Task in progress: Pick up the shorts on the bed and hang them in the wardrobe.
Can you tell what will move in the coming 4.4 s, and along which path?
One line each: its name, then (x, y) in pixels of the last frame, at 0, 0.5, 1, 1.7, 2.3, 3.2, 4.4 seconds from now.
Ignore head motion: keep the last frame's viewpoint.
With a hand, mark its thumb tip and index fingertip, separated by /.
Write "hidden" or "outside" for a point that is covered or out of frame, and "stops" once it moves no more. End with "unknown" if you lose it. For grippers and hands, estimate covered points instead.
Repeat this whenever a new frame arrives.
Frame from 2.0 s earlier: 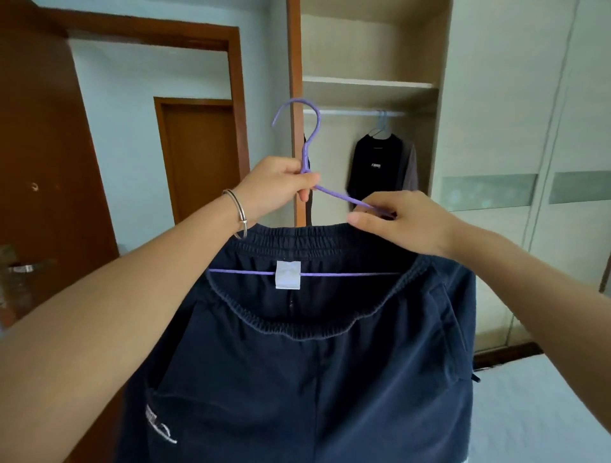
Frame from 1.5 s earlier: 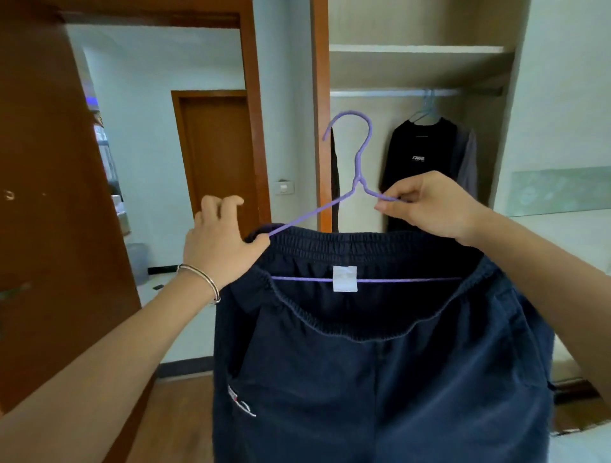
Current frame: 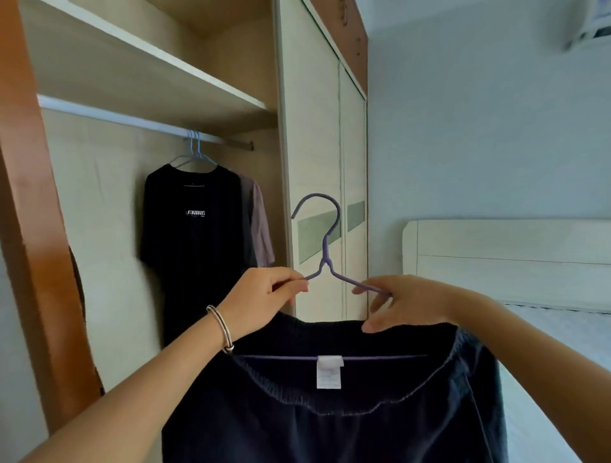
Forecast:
navy pants on purple hanger: (334, 425) (259, 397) (268, 373) (241, 276) (158, 239) (78, 264) (79, 278)
left hand: (309, 280)/(315, 291) (244, 251)/(252, 252) (254, 241)/(259, 243) (213, 205)/(217, 210) (147, 178)/(135, 171) (98, 200)/(85, 193) (111, 333)/(108, 333)
right hand: (356, 327)/(347, 297) (314, 286)/(317, 289) (322, 277)/(329, 270) (265, 224)/(258, 220) (171, 167)/(171, 175) (98, 194)/(76, 183) (111, 298)/(121, 302)

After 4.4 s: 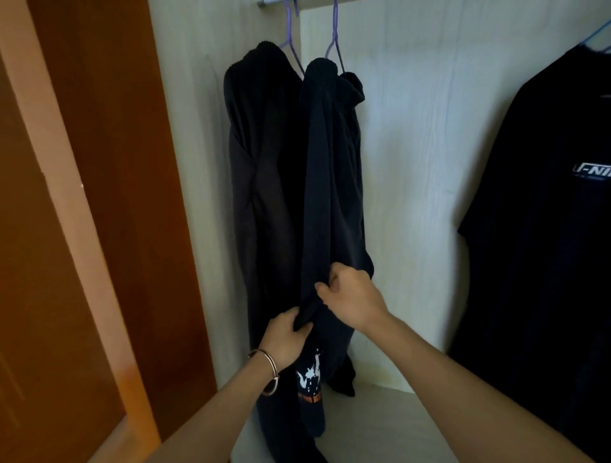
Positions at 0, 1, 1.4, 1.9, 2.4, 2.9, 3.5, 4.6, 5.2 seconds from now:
navy pants on purple hanger: (332, 234) (332, 186) stops
black logo T-shirt on blue hanger: (549, 258) (549, 258) outside outside (435, 175) (360, 171) (363, 175) (379, 230) (354, 252)
grey-mauve T-shirt on blue hanger: outside outside outside outside (533, 158) (441, 150) (434, 161) (448, 238) (428, 250)
left hand: (311, 320)/(316, 316) (430, 356)/(430, 390) outside outside (465, 8)/(484, 4) (380, 23)/(382, 34) (376, 24)/(379, 35) (380, 187)/(383, 168) (360, 319)/(354, 309)
right hand: (315, 280)/(325, 291) (444, 309)/(432, 310) outside outside (532, 18)/(518, 27) (444, 34)/(439, 42) (439, 41)/(430, 47) (441, 174)/(449, 162) (413, 315)/(429, 301)

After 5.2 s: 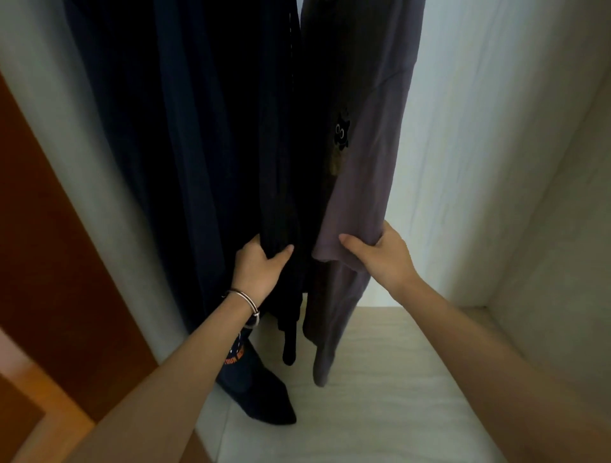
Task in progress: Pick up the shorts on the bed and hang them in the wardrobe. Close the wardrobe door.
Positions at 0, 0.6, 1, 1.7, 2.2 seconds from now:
black logo T-shirt on blue hanger: (279, 172) (306, 233) stops
grey-mauve T-shirt on blue hanger: (353, 162) (386, 216) stops
left hand: (291, 242)/(285, 235) (490, 384)/(506, 376) outside outside (478, 383)/(450, 334)
right hand: (342, 230)/(356, 216) (549, 327)/(536, 320) outside outside (520, 339)/(514, 282)

